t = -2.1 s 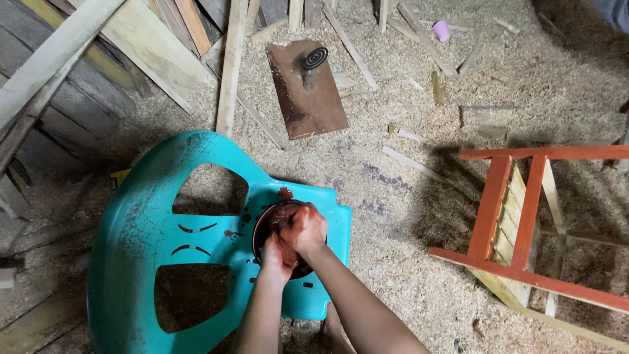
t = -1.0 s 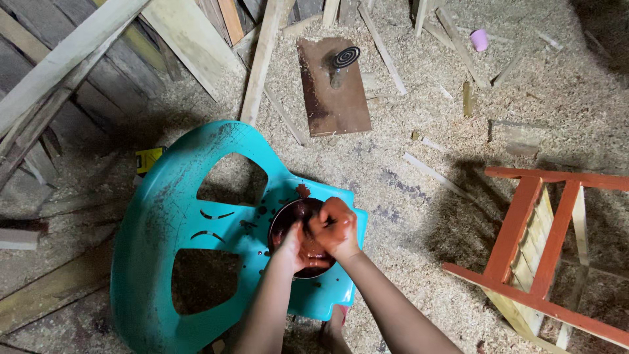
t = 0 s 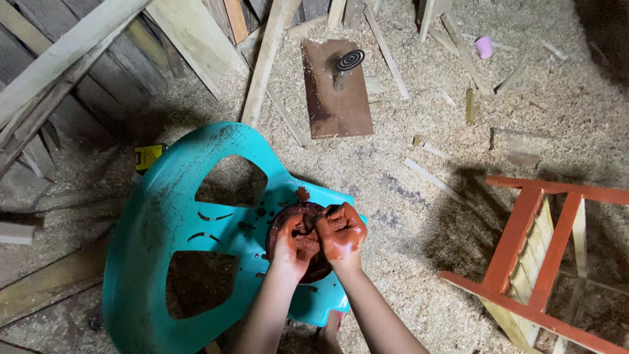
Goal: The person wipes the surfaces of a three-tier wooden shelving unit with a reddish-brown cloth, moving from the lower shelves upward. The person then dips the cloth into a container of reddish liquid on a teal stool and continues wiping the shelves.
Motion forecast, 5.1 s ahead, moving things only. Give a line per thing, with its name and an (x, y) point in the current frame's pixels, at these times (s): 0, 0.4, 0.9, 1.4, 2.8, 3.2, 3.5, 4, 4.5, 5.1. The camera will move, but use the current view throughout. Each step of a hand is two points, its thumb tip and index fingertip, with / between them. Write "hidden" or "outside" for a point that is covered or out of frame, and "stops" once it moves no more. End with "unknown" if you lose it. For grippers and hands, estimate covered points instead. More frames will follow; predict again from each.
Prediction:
reddish-brown cloth: (310, 239) (301, 235) (310, 240) (316, 241) (304, 215) (304, 220) (305, 229) (300, 236) (316, 229) hidden
left hand: (294, 215)/(305, 213) (314, 207)/(328, 212) (344, 218)/(338, 221) (332, 215)/(324, 215) (289, 181)/(278, 189) (290, 205)/(279, 202) (280, 213)/(275, 204) (338, 209)/(337, 217) (336, 200)/(338, 198) (337, 212)/(341, 203)
right hand: (320, 215)/(331, 222) (301, 251)/(311, 251) (299, 240)/(292, 258) (282, 283)/(267, 274) (330, 217)/(312, 204) (327, 202)/(304, 192) (321, 214)/(331, 212) (300, 291)/(313, 287) (282, 272)/(273, 266) (282, 251)/(270, 241)

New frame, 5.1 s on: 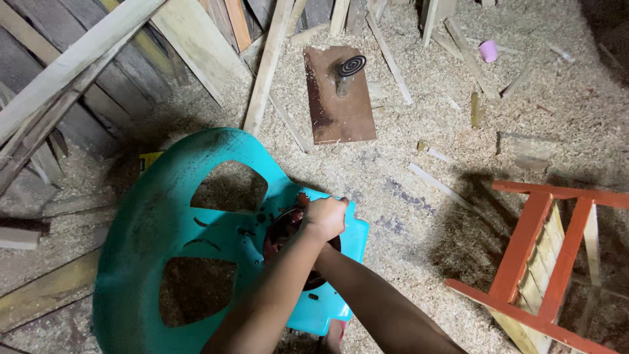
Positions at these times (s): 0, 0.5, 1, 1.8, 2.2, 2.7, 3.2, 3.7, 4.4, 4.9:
reddish-brown cloth: hidden hidden (302, 219) (380, 253) (453, 293) outside outside outside outside outside
left hand: (338, 218)/(342, 209) (343, 199)/(339, 205) (295, 182)/(300, 187) (367, 229)/(379, 234) (444, 282)/(430, 258) (567, 342)/(530, 332) outside outside outside outside
right hand: (281, 258)/(269, 247) (291, 253)/(274, 240) (310, 235)/(320, 204) (431, 248)/(414, 230) (512, 312)/(493, 274) outside outside outside outside outside

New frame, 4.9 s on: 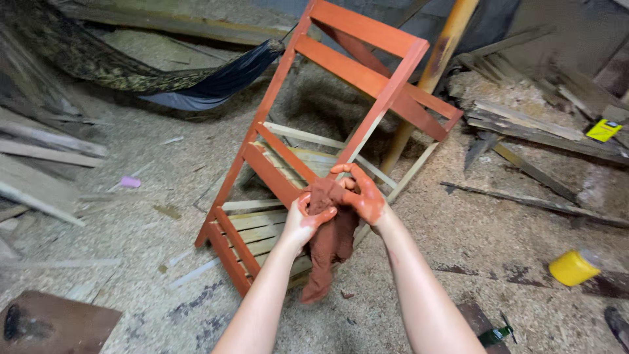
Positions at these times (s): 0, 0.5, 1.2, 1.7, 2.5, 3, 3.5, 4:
reddish-brown cloth: (329, 234) (338, 222) (343, 211) (349, 199) (326, 219) (338, 213) (336, 212) (344, 205)
left hand: (336, 211)/(332, 197) (327, 187)/(318, 189) (308, 170)/(303, 160) (299, 182)/(297, 173) (307, 171)/(307, 172) (342, 167)/(334, 175) (314, 185)/(323, 194) (295, 170)/(298, 173)
right hand: (340, 196)/(334, 176) (361, 188)/(355, 176) (371, 186)/(381, 172) (381, 164)/(378, 163) (352, 156)/(348, 155) (345, 221)/(328, 197) (339, 188)/(328, 183) (369, 178)/(367, 176)

